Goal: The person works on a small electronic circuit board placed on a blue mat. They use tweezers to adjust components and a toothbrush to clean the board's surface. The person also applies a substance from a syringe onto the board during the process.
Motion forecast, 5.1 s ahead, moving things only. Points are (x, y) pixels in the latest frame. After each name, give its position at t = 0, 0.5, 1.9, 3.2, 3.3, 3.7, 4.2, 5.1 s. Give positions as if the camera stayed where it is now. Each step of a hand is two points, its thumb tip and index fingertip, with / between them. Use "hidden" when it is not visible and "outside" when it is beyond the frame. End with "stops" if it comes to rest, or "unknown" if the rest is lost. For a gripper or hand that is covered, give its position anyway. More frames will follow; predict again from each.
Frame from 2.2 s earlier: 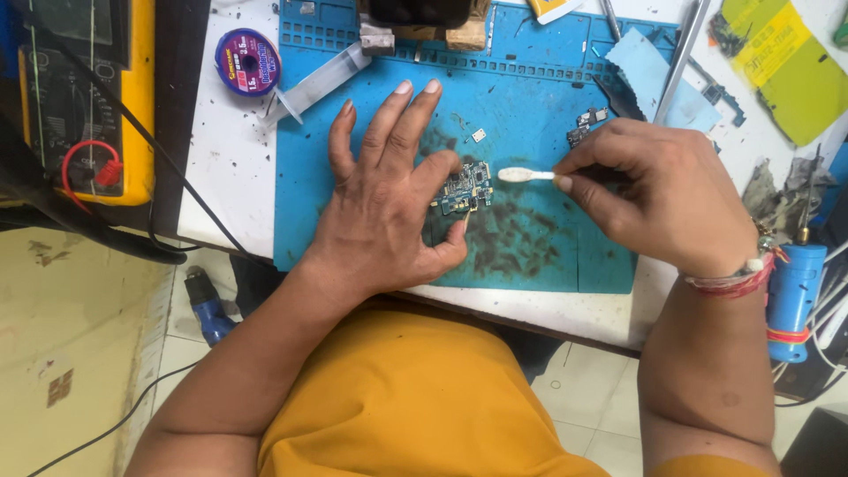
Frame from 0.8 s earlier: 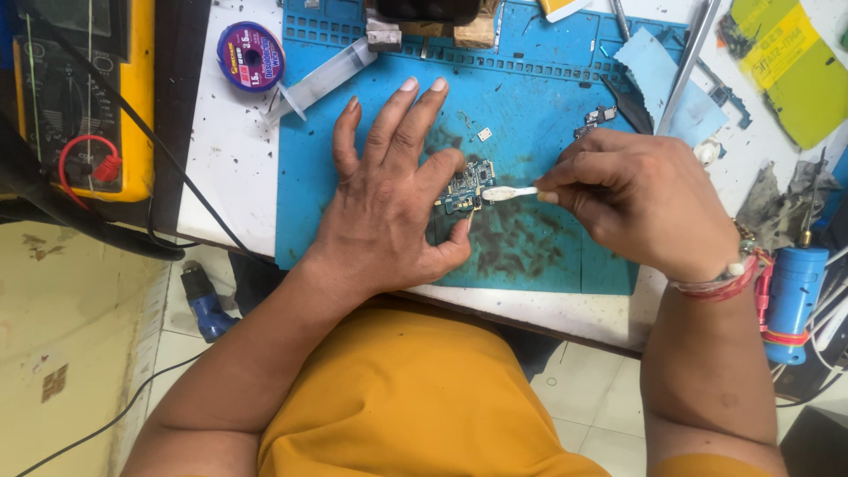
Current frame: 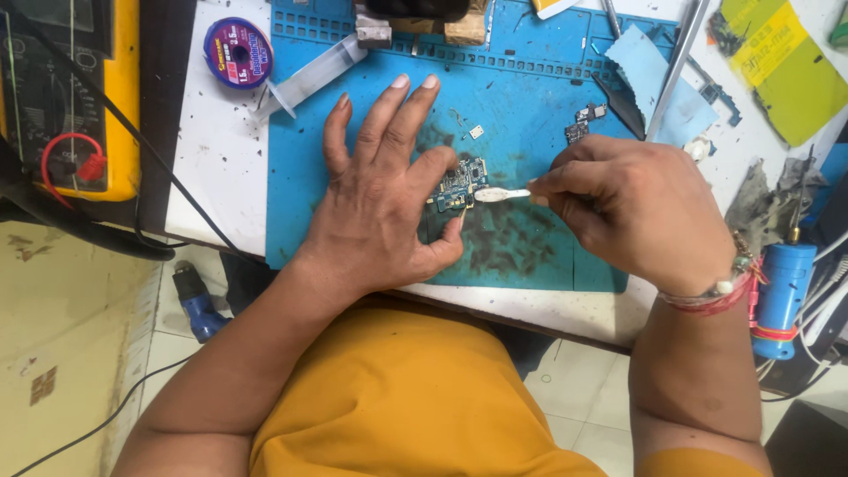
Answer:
white toothbrush: (519, 193) (515, 197) (518, 195) (522, 194) (514, 197) (521, 194) (519, 197) (497, 176)
right hand: (544, 201)/(534, 192) (540, 206)/(532, 194) (548, 203)/(538, 197) (549, 203)/(546, 196) (548, 206)/(542, 200) (540, 201)/(533, 191) (544, 211)/(538, 199) (519, 190)/(521, 182)

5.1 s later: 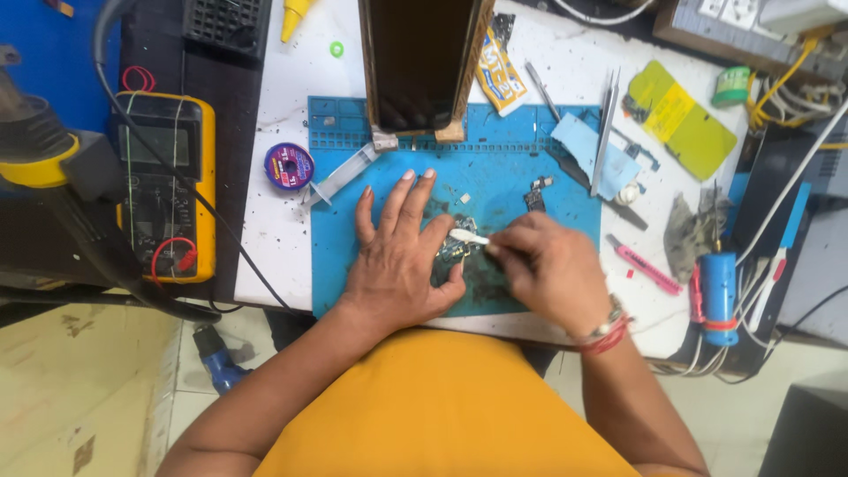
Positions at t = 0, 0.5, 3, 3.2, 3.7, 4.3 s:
white toothbrush: (480, 240) (493, 254) (508, 247) (547, 218) (491, 255) (490, 248)
plastic syringe with white and green label: (342, 175) (342, 175) hidden (351, 216) stops
right hand: (497, 249)/(497, 243) (503, 265)/(504, 259) (516, 252)/(523, 248) (550, 228)/(556, 224) (519, 273)/(511, 262) (504, 261)/(497, 251)

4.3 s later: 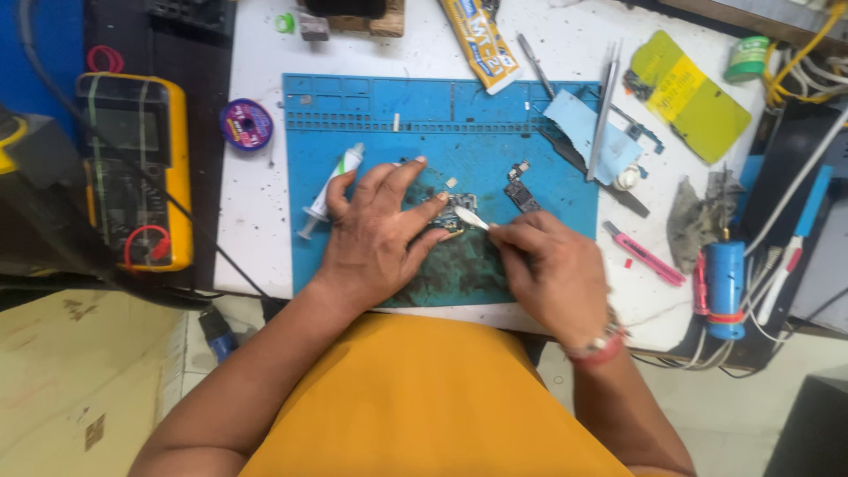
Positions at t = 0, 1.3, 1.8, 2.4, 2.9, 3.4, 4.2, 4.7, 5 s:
white toothbrush: (482, 225) (504, 196) (500, 222) (474, 224) (481, 226) (485, 226) (475, 227) (469, 219) (474, 225)
left hand: (446, 238)/(443, 202) (447, 242)/(434, 195) (460, 253)/(433, 197) stops
right hand: (498, 238)/(490, 228) (513, 215)/(515, 207) (518, 238)/(516, 227) (495, 241)/(483, 227) (492, 240)/(482, 224) (498, 238)/(490, 228) stops

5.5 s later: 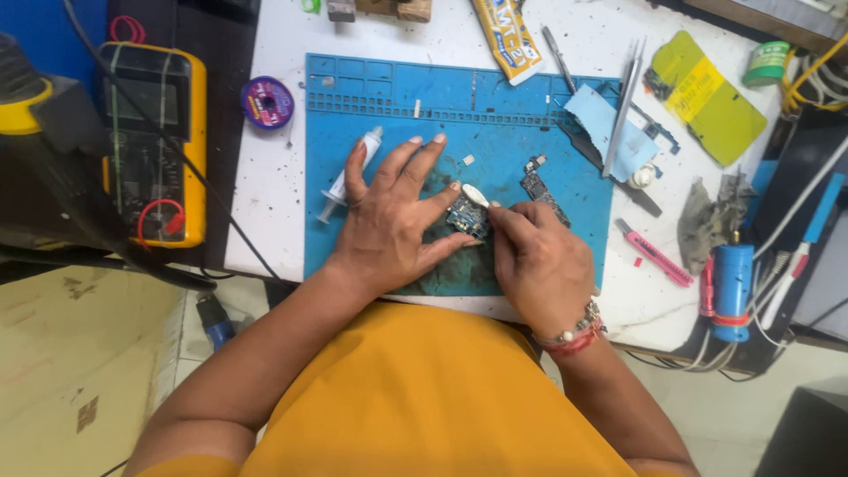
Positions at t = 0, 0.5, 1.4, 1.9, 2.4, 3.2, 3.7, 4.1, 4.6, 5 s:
white toothbrush: (484, 203) (511, 246) (479, 239) (501, 246) (571, 211) (578, 197) stops
metal tweezers: (621, 107) (621, 107) (621, 107) (621, 107) (621, 107) (621, 107) (621, 107) (641, 113) (507, 239) (496, 256)
left hand: (469, 244)/(454, 194) (461, 250)/(455, 188) (465, 250)/(462, 191) (470, 251)/(466, 193) (469, 250)/(469, 179) (469, 251)/(454, 214) (461, 256)/(472, 189) (475, 246)/(459, 176) (469, 250)/(473, 210) (467, 258)/(469, 244)
right hand: (505, 232)/(499, 219) (525, 264)/(519, 247) (508, 258)/(498, 244) (511, 255)/(498, 242) (550, 220)/(564, 205) (460, 164)/(510, 99) (600, 102)/(640, 83) (669, 85)/(686, 78) (523, 257)/(521, 238) (503, 269)/(513, 252)

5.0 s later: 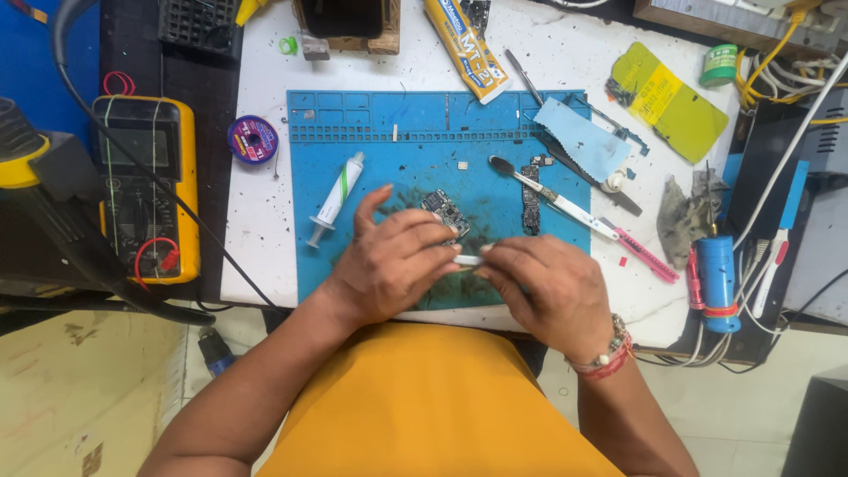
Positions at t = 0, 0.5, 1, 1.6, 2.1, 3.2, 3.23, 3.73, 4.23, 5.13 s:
metal tweezers: (477, 261) (514, 263) (540, 253) (532, 245) (513, 240) stops
left hand: (453, 266)/(454, 252) (449, 259)/(442, 254) (457, 279)/(436, 262) (455, 258)/(438, 198) (449, 250)/(439, 196) (452, 248)/(439, 197) (451, 248)/(439, 198) (452, 248)/(439, 202) stops
right hand: (489, 274)/(496, 256) (480, 266)/(476, 256) (512, 243)/(510, 237) (510, 235)/(517, 225) (489, 230)/(497, 218) (487, 234)/(495, 228) stops

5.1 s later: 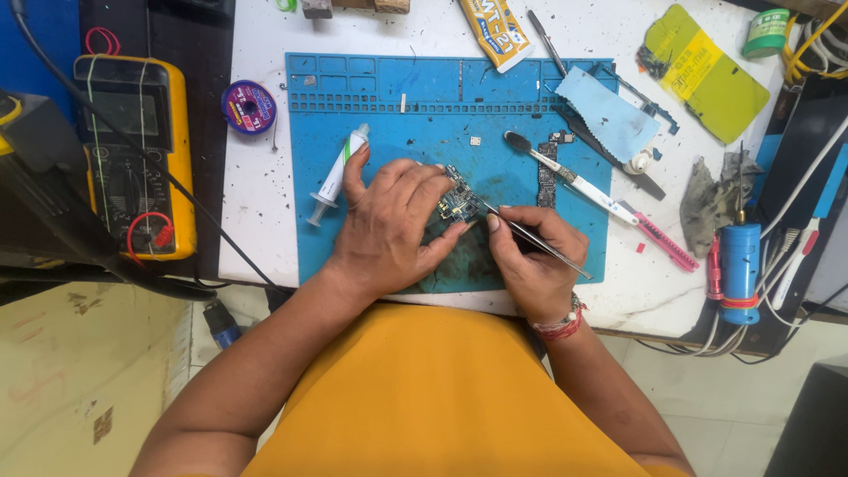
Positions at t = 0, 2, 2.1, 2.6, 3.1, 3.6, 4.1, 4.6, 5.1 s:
left hand: (461, 229)/(446, 183) (460, 231)/(446, 184) (460, 230)/(445, 185) (460, 230)/(445, 186) (461, 231)/(446, 185) (443, 239)/(457, 188) (446, 231)/(452, 178) (451, 233)/(449, 200) (452, 232)/(449, 206)

